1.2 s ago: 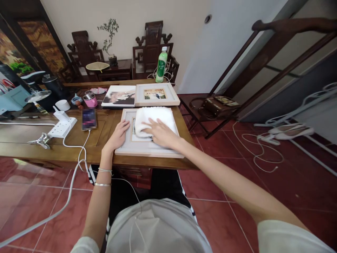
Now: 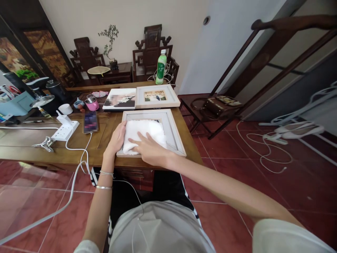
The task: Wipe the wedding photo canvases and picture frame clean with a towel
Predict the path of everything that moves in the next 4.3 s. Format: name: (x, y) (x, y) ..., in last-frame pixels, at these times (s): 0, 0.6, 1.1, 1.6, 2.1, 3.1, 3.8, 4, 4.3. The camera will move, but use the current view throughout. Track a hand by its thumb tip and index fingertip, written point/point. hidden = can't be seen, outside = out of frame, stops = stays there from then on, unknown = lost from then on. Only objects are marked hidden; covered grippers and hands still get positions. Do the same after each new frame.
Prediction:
white folded towel: (144, 136) (152, 138) (183, 140) (175, 121) (167, 110) (181, 129) (172, 110) (177, 126) (171, 141)
left hand: (124, 127)/(128, 121) (126, 132)/(131, 125) stops
right hand: (145, 150)/(130, 149) (154, 155)/(137, 152) (190, 157)/(170, 155) (179, 134)/(164, 131) (171, 128)/(156, 117) (184, 142)/(165, 139) (168, 121)/(158, 117) (176, 138)/(161, 135) (173, 156)/(153, 150)

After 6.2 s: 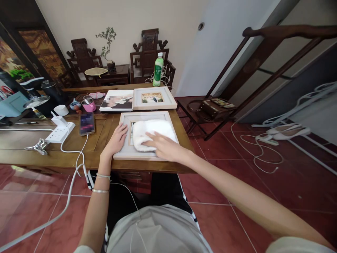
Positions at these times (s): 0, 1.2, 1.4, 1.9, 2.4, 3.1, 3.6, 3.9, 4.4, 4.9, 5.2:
white folded towel: (154, 135) (150, 113) (149, 128) (150, 119) (141, 135) (146, 146) (175, 146) (157, 145) (175, 146) (171, 121) (179, 142)
left hand: (126, 134)/(130, 128) (125, 135)/(129, 127) (125, 135)/(129, 127) (126, 133)/(129, 126) (123, 129)/(126, 122) (124, 134)/(130, 127) stops
right hand: (160, 148)/(141, 144) (150, 127)/(136, 122) (149, 141)/(134, 139) (153, 130)/(136, 127) (138, 148)/(127, 147) (150, 160)/(133, 162) (183, 166)/(161, 166) (162, 162)/(140, 160) (183, 168)/(162, 168) (179, 135)/(164, 134) (190, 161)/(169, 158)

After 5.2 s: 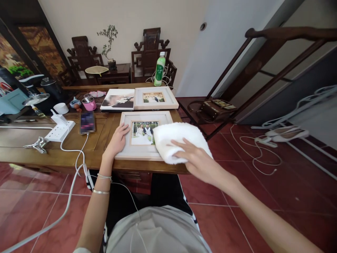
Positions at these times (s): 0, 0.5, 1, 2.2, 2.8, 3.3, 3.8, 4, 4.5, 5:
white folded towel: (181, 142) (171, 113) (151, 113) (175, 114) (175, 127) (171, 133) (165, 121) (161, 113) (162, 145) (158, 119)
right hand: (191, 161)/(170, 158) (168, 125)/(156, 118) (149, 122)/(139, 121) (174, 124)/(161, 120) (173, 138)/(159, 133) (170, 145)/(153, 144) (164, 135)/(150, 126) (162, 125)/(149, 119) (168, 159)/(145, 153) (157, 132)/(142, 126)

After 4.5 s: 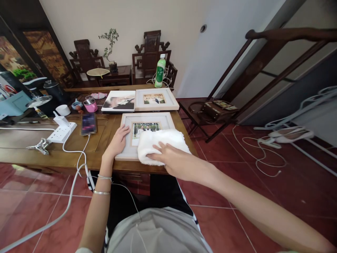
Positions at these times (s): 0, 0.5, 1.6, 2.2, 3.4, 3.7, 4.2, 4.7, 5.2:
white folded towel: (162, 146) (158, 120) (156, 137) (148, 116) (155, 142) (171, 143) (166, 148) (147, 146) (188, 146)
right hand: (168, 160)/(146, 154) (158, 134)/(143, 127) (158, 149)/(140, 149) (143, 130)/(132, 125) (155, 156)/(138, 157) (172, 157)/(152, 156) (168, 167)/(149, 163) (149, 163)/(132, 160) (200, 165)/(177, 163)

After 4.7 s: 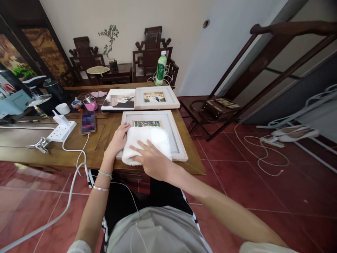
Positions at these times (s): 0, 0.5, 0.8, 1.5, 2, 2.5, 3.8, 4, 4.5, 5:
white folded towel: (147, 145) (188, 145) (165, 109) (168, 112) (188, 143) (174, 113) (186, 144) (168, 144) (180, 145) (171, 114)
right hand: (148, 162)/(131, 160) (200, 164)/(177, 162) (168, 126)/(152, 117) (168, 120)/(155, 121) (193, 156)/(169, 154) (171, 123)/(160, 117) (189, 161)/(167, 159) (166, 161)/(149, 158) (181, 163)/(161, 161) (168, 124)/(158, 119)

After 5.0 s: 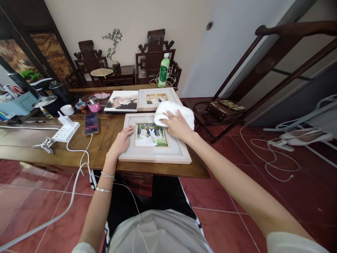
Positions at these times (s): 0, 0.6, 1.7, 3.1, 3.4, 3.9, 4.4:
white folded towel: (174, 115) (172, 147) (162, 133) (147, 134) (162, 144) (147, 152) (180, 146)
left hand: (127, 137)/(136, 130) (127, 137)/(137, 130) (130, 136)/(137, 129) (129, 129)/(131, 119) (131, 134)/(135, 127) (128, 135)/(134, 127) (132, 133)/(136, 125)
right hand: (171, 126)/(161, 121) (179, 163)/(157, 158) (163, 148)/(147, 140) (143, 147)/(130, 146) (162, 161)/(144, 159) (138, 169)/(129, 166) (181, 164)/(161, 162)

